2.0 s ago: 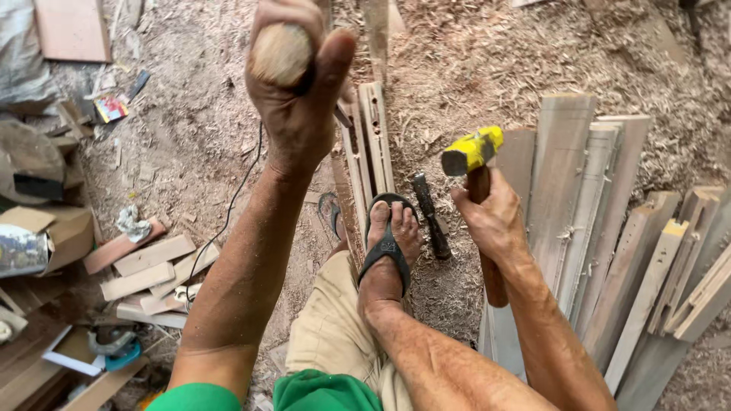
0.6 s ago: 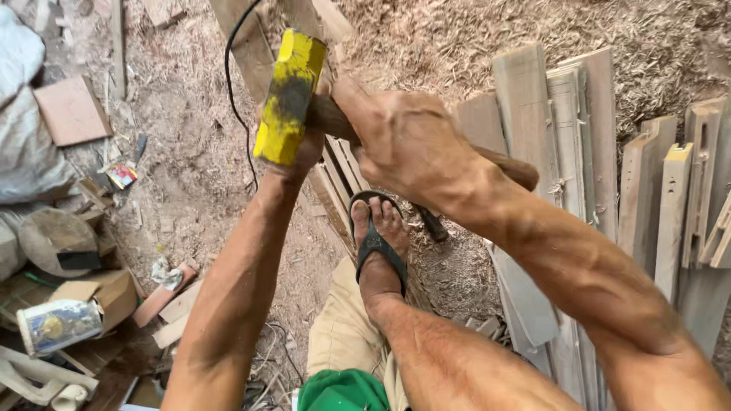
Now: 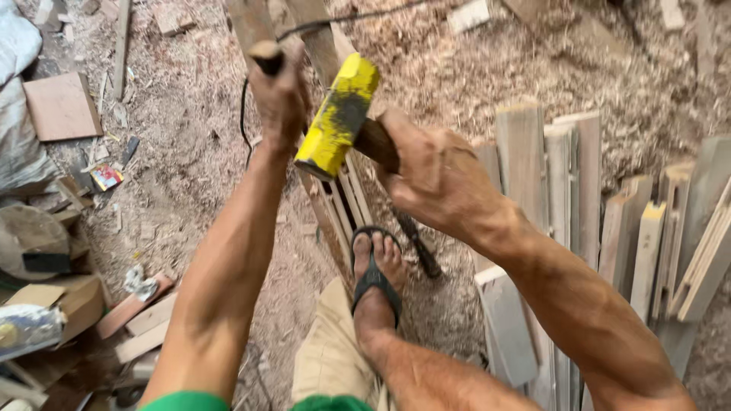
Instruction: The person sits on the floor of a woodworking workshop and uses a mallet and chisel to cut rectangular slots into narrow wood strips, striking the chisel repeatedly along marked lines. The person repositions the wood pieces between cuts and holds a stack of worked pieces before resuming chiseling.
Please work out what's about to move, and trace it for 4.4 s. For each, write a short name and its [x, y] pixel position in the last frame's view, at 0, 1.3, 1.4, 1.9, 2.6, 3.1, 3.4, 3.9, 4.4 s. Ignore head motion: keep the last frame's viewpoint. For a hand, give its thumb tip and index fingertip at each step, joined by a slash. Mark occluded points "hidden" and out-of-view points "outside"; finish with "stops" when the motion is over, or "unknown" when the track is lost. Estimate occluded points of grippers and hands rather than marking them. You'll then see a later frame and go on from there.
long chisel with dark, wood-capped handle: [268, 59] [293, 75] [295, 79] [299, 87] [290, 76] [297, 83] [288, 70] [239, 77] [252, 169]
yellow-headed hammer with wooden handle: [371, 137] [373, 43] [373, 34] [414, 130] [424, 201] [425, 200] [425, 200] [429, 205] [425, 198]
left hand: [303, 45]/[301, 71] [319, 64]/[316, 89] [320, 63]/[316, 91] [310, 63]/[312, 79] [309, 64]/[309, 76] [313, 68]/[314, 80] [306, 58]/[308, 71] [274, 70]/[278, 85] [276, 127]/[278, 144]

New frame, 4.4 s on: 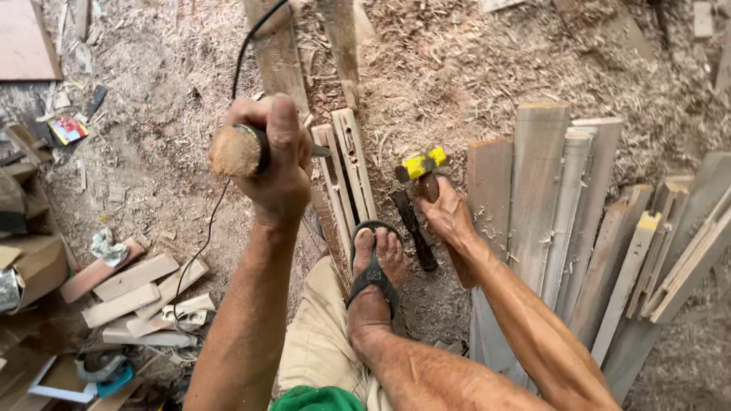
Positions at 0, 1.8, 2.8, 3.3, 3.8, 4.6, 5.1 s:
long chisel with dark, wood-capped handle: [254, 151] [291, 16] [304, 32] [305, 37] [300, 32] [303, 38] [305, 42]
yellow-headed hammer with wooden handle: [429, 187] [452, 83] hidden hidden hidden [324, 46] [486, 95]
left hand: [285, 103]/[285, 123] outside/[318, 9] [331, 13]/[333, 43] [327, 12]/[329, 38] [324, 6]/[328, 33] [319, 22]/[324, 35] [328, 32]/[329, 57]
right hand: [415, 192]/[423, 180] [419, 101]/[437, 78] unknown

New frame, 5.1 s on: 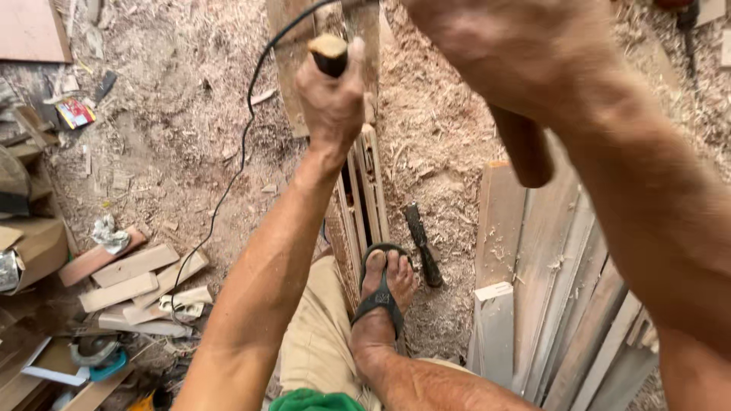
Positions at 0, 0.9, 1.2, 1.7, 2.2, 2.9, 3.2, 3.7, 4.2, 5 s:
long chisel with dark, wood-capped handle: [330, 57] [321, 58] [233, 57] [239, 171] [284, 186] [352, 162] [349, 136] [345, 93] [340, 51] [314, 162]
yellow-headed hammer with wooden handle: [520, 137] [432, 129] [452, 206] [446, 211] [463, 223] [557, 375] [408, 243] [412, 228] [489, 259] [534, 313]
left hand: [355, 48]/[353, 73] [346, 44]/[349, 59] [297, 42]/[286, 65] [260, 154]/[237, 121] [310, 158]/[310, 159] [403, 154]/[397, 148] [399, 149]/[392, 148] [390, 149]/[372, 161] [382, 38]/[372, 46] [359, 137]/[349, 149]
right hand: [443, 41]/[431, 15] [435, 162]/[434, 134] [449, 218]/[451, 203] [448, 222]/[449, 210] [446, 229]/[461, 221] [502, 328]/[565, 311] [430, 230]/[423, 213] [425, 231]/[421, 203] [462, 234]/[472, 241] [473, 295]/[507, 256]

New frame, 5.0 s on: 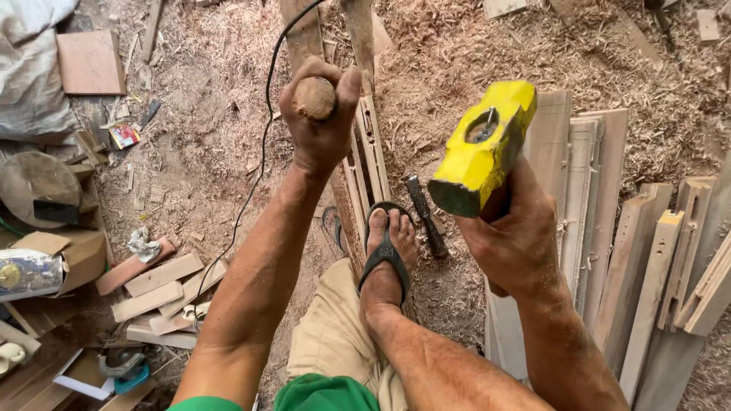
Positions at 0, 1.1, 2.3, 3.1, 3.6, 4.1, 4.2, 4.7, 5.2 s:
long chisel with dark, wood-capped handle: [315, 99] hidden [323, 84] [326, 287] [362, 326] outside outside [403, 405] [445, 256]
yellow-headed hammer with wooden handle: [491, 177] [412, 112] [443, 155] [455, 234] stops
left hand: [349, 76]/[343, 90] [378, 107]/[373, 104] outside/[323, 17] [337, 278]/[330, 278] [373, 318]/[361, 323] outside outside outside [460, 314]/[438, 333]
right hand: [450, 194]/[475, 155] [407, 139]/[418, 115] [429, 175]/[439, 161] [482, 282]/[482, 269] [474, 269]/[476, 258] [658, 337]/[642, 302] [624, 389]/[597, 336] outside/[399, 369] [445, 281]/[440, 261]

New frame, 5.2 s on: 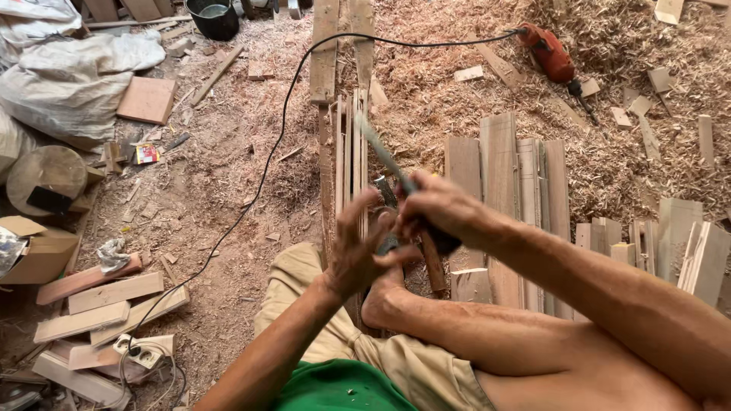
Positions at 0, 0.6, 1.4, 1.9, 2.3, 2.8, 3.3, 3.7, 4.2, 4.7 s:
long chisel with dark, wood-capped handle: [407, 186] [455, 130] [453, 128] [450, 130] [446, 132] [449, 132] stops
pair of slotted wood strips: [352, 166] [344, 186] [297, 185] [309, 200] [332, 253] [330, 256] [305, 265] [307, 277] [323, 291] [310, 325]
left hand: [417, 255]/[390, 217] [348, 213]/[322, 175] [292, 245]/[316, 211] [311, 268]/[290, 222] [322, 272]/[278, 248] [310, 271]/[274, 251] [271, 299]/[273, 259] [270, 311]/[275, 268] [276, 316]/[274, 279] [291, 309]/[274, 282]
right hand: [404, 206]/[403, 199] [441, 150]/[443, 140] [440, 149]/[442, 138] [435, 149]/[437, 138] [433, 151]/[436, 141] [434, 150]/[439, 140] stops

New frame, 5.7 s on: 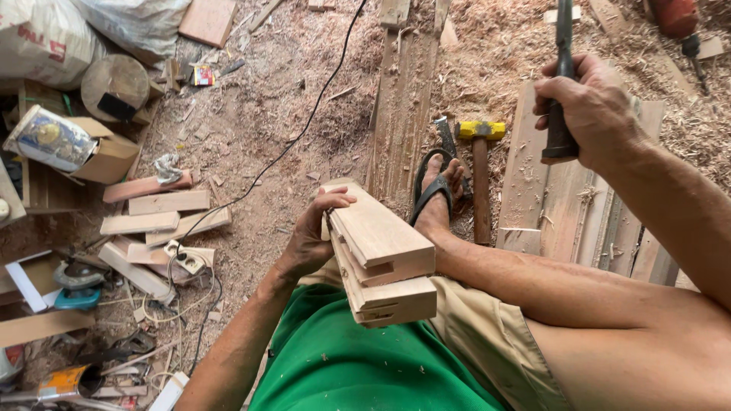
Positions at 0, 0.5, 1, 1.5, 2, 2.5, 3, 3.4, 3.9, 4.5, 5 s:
long chisel with dark, wood-capped handle: [564, 69] [563, 67] [573, 58] [551, 83] [573, 79] [545, 85] [549, 86] [558, 86] [562, 79] [572, 46] [443, 28]
pair of slotted wood strips: [375, 251] [385, 225] [412, 89] [426, 119] [358, 94] [412, 97] [415, 98] [413, 89] [417, 78] [412, 81] [416, 67]
left hand: [357, 240]/[347, 206] [365, 224]/[353, 185] [419, 131]/[390, 99] [410, 176]/[388, 114] [373, 139]/[335, 100] [420, 149]/[383, 98] [421, 106]/[387, 86] [420, 124]/[388, 75] [434, 128]/[390, 59] [428, 139]/[383, 73] [519, 134]/[552, 112]
right hand: [540, 83]/[548, 72] [543, 84]/[549, 73] [548, 79]/[554, 72] [532, 101]/[537, 93] [547, 96]/[552, 88] [526, 106]/[531, 98] [530, 104]/[535, 96] [537, 103]/[542, 98] [541, 98]/[546, 91] [552, 62]/[554, 56] [490, 90]/[464, 82]

